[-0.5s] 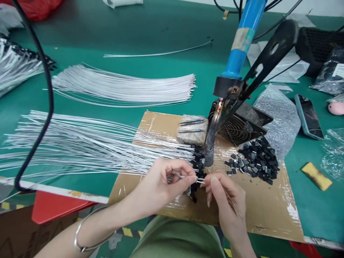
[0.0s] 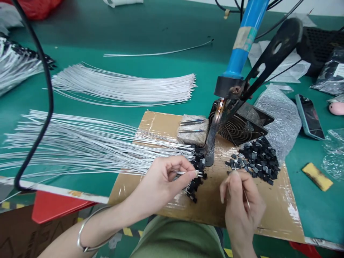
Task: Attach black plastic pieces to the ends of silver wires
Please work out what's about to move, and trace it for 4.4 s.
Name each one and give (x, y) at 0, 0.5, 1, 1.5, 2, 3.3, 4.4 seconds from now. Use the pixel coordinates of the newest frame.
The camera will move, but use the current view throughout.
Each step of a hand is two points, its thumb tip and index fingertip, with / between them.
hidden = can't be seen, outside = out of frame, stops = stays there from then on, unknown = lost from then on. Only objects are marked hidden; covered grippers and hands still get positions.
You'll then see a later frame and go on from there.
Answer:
thin solder wire: (246, 199) (231, 202) (231, 198) (232, 196) (232, 197) (233, 193) (240, 198)
right hand: (231, 174)/(222, 191) (207, 176)/(200, 174) (204, 178)/(199, 178) (205, 179)/(199, 182) (206, 174)/(199, 177) (208, 175)/(204, 179) (222, 175)/(210, 173)

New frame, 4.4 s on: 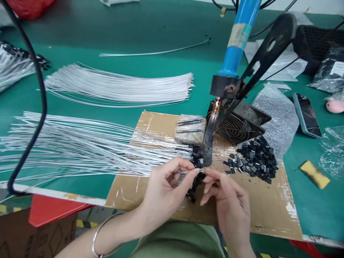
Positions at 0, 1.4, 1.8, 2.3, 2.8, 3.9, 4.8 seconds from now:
thin solder wire: (239, 199) (239, 199) (237, 200) (223, 180) (233, 199) (235, 192) (233, 196)
pair of silver-white wires: (183, 172) (183, 174) (184, 173) (185, 168) (184, 163) (183, 155) (183, 155)
small black plastic piece: hidden (205, 176) (204, 176) (202, 166) (203, 162) (204, 156) (203, 155)
left hand: (195, 170)/(195, 176) (200, 173)/(199, 181) (202, 173)/(200, 181) (200, 167)/(198, 173) (197, 161)/(196, 167) (198, 152)/(197, 157) (196, 153)/(197, 158)
right hand: (220, 175)/(209, 173) (209, 172)/(207, 173) (207, 173)/(203, 174) (229, 178)/(222, 165) (215, 174)/(216, 183) (212, 166)/(216, 177) (213, 166)/(215, 177)

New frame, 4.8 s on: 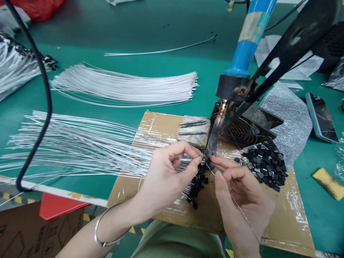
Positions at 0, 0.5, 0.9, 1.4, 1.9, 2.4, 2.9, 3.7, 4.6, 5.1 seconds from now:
thin solder wire: (239, 208) (236, 210) (236, 210) (235, 212) (234, 211) (232, 210) (231, 208) stops
left hand: (200, 157)/(200, 164) (198, 159)/(200, 165) (199, 159)/(201, 165) (199, 160)/(200, 166) (199, 160)/(201, 167) (198, 160)/(201, 167) (198, 160)/(201, 167) (198, 160)/(200, 168) (198, 162)/(201, 169) (196, 162)/(200, 171)
right hand: (217, 172)/(219, 184) (215, 173)/(217, 184) (215, 174)/(216, 184) (213, 175)/(214, 183) (212, 175)/(214, 183) (212, 174)/(213, 181) (213, 173)/(212, 181) (210, 176)/(212, 180) stops

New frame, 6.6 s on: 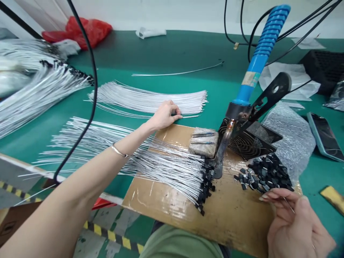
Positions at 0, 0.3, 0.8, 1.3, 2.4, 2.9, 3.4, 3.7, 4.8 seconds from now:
thin solder wire: (291, 208) (288, 206) (283, 205) (282, 203) (236, 224) (235, 223) (243, 204) (242, 217) (240, 210)
pair of silver-white wires: (150, 118) (146, 115) (147, 118) (141, 115) (152, 160) (191, 190) (191, 181) (193, 181) (195, 184)
left hand: (181, 117)/(179, 117) (175, 108)/(172, 109) (179, 116)/(177, 118) (174, 104)/(170, 106) (188, 179)/(181, 189) (206, 192)/(199, 201) (207, 183)/(199, 190) (208, 183)/(201, 192) (206, 183)/(202, 193)
right hand: (298, 196)/(278, 195) (292, 193)/(275, 194) (286, 192)/(271, 195) (283, 190)/(270, 194) (209, 193)/(209, 209) (211, 194)/(209, 209) (247, 189)/(222, 189) (218, 186)/(208, 186) (215, 190)/(209, 191)

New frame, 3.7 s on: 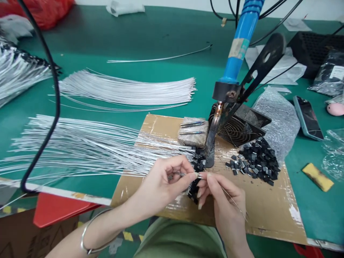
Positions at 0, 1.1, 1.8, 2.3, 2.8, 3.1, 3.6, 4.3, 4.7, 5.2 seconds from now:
thin solder wire: (233, 202) (231, 195) (235, 201) (231, 197) (232, 192) (232, 198) (252, 205) (263, 207) (257, 215) (256, 203)
small black plastic piece: hidden hidden hidden hidden hidden hidden hidden (233, 165) (227, 169) (226, 172)
left hand: (199, 173)/(192, 182) (197, 173)/(194, 184) (201, 171)/(194, 179) (199, 172)/(193, 180) (198, 173)/(194, 181) (200, 173)/(194, 180) (196, 171)/(197, 175) (195, 171)/(197, 176) (196, 169)/(198, 175) (196, 167)/(196, 172)
right hand: (209, 175)/(199, 176) (206, 179)/(201, 181) (210, 175)/(201, 174) (205, 178)/(201, 179) (206, 176)/(203, 180) (206, 174)/(201, 177) (225, 166)/(224, 162) (235, 167)/(232, 169) (229, 170)/(228, 172) (226, 174)/(227, 172)

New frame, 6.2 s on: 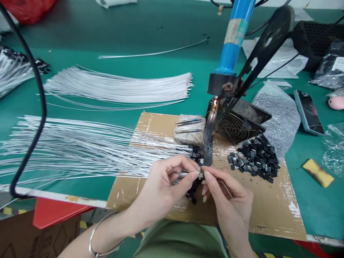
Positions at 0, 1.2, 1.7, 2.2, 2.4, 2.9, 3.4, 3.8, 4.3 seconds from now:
thin solder wire: (235, 203) (234, 198) (235, 193) (237, 194) (235, 193) (235, 195) stops
pair of silver-white wires: (183, 173) (182, 159) stops
small black plastic piece: (202, 173) (202, 159) (203, 154) stops
left hand: (200, 172)/(198, 180) (197, 158)/(196, 164) (196, 153)/(196, 159) stops
right hand: (206, 173)/(200, 171) (212, 173)/(215, 184) (212, 167)/(216, 179) (213, 168)/(217, 181) (213, 168)/(216, 180) (213, 168)/(216, 180) (211, 169)/(214, 180) stops

